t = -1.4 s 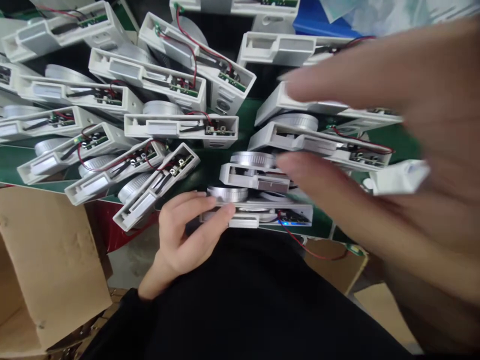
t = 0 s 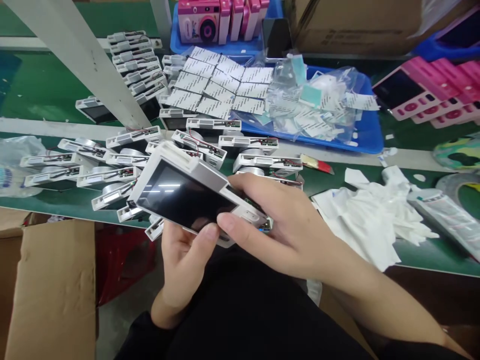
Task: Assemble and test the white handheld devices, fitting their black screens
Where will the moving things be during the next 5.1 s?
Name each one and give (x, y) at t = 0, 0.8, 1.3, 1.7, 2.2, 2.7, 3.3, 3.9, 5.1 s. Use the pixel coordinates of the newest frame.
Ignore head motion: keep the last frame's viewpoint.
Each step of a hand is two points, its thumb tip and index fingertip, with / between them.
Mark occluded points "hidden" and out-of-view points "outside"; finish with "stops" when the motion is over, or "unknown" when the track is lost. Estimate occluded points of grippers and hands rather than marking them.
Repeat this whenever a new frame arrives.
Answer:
white handheld device with black screen and long red wire: (235, 224) (235, 224) (235, 224) (235, 224) (235, 224) (235, 224) (237, 223) (239, 225) (256, 254)
white handheld device with black screen: (197, 198) (197, 199) (196, 197) (221, 162) (189, 175) (195, 175) stops
left hand: (203, 220)/(191, 188) (202, 223)/(199, 195) (212, 221)/(197, 183) (213, 256)/(200, 209) (196, 244)/(200, 226) (211, 238)/(183, 205) (210, 227)/(200, 209) (213, 227)/(209, 208) (221, 230)/(225, 239)
right hand: (217, 212)/(220, 199) (239, 198)/(215, 202) (226, 208)/(215, 197) (232, 159)/(230, 147) (206, 176)/(206, 169) (273, 199)/(255, 190) (268, 235)/(264, 215) (276, 229)/(253, 227) (280, 252)/(269, 238)

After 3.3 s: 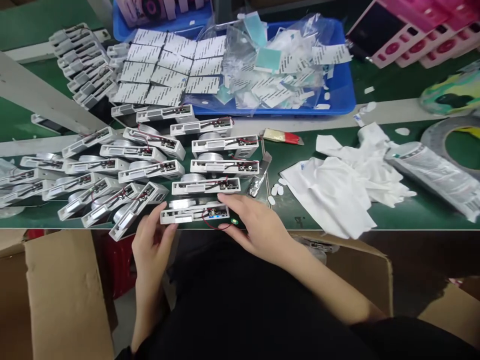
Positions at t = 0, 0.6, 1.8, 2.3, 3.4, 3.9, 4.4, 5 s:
white handheld device with black screen and long red wire: (195, 213) (196, 215) (205, 241) (209, 242) stops
left hand: (173, 221)/(164, 205) (174, 221)/(169, 203) (170, 223)/(183, 230) (175, 223)/(184, 232) (174, 221)/(183, 226) stops
right hand: (222, 221)/(214, 202) (233, 214)/(210, 215) (231, 236)/(219, 224) (234, 235)/(224, 222) stops

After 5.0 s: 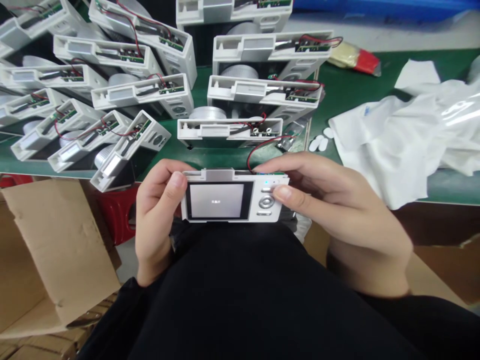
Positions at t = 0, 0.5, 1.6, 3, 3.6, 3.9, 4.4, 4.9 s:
white handheld device with black screen and long red wire: (234, 197) (233, 182) (225, 163) (32, 257) outside outside outside outside
white handheld device with black screen: (229, 130) (229, 130) (225, 125) (1, 200) outside outside hidden hidden
left hand: (183, 168)/(193, 178) (180, 170)/(188, 163) (193, 174)/(174, 142) (59, 293)/outside outside outside outside outside
right hand: (268, 190)/(254, 174) (270, 184)/(257, 161) (254, 166)/(266, 133) (61, 225)/outside outside outside outside outside

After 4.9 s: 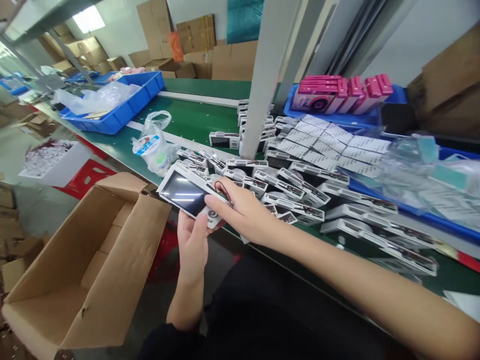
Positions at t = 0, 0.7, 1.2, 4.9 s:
white handheld device with black screen and long red wire: (193, 195) (246, 219) (287, 240) (294, 243)
left hand: (201, 210)/(200, 192) (252, 237)/(245, 220) (307, 262)/(292, 239) (328, 266)/(320, 267)
right hand: (205, 194)/(210, 197) (265, 230)/(255, 226) (340, 278)/(303, 235) (344, 271)/(331, 257)

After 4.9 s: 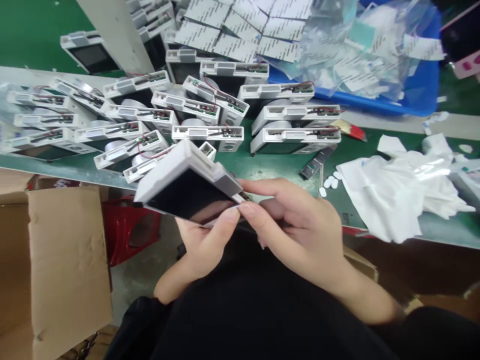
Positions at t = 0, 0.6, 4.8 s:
white handheld device with black screen and long red wire: (193, 190) (67, 203) (383, 259)
left hand: (230, 203)/(232, 201) (50, 203)/(74, 192) (373, 202)/(339, 193)
right hand: (244, 202)/(232, 190) (215, 223)/(189, 220) (426, 277)/(444, 303)

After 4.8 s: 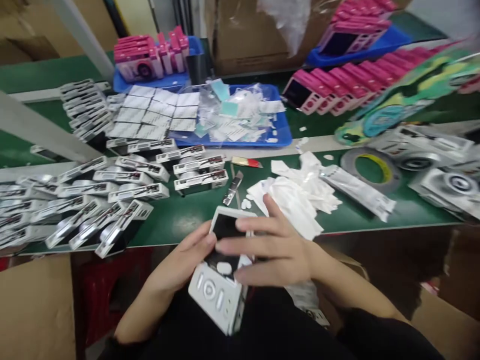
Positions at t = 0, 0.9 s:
white handheld device with black screen and long red wire: (223, 268) (195, 237)
left hand: (212, 230)/(224, 220) (200, 253)/(185, 230)
right hand: (241, 274)/(232, 290) (204, 229)/(201, 213)

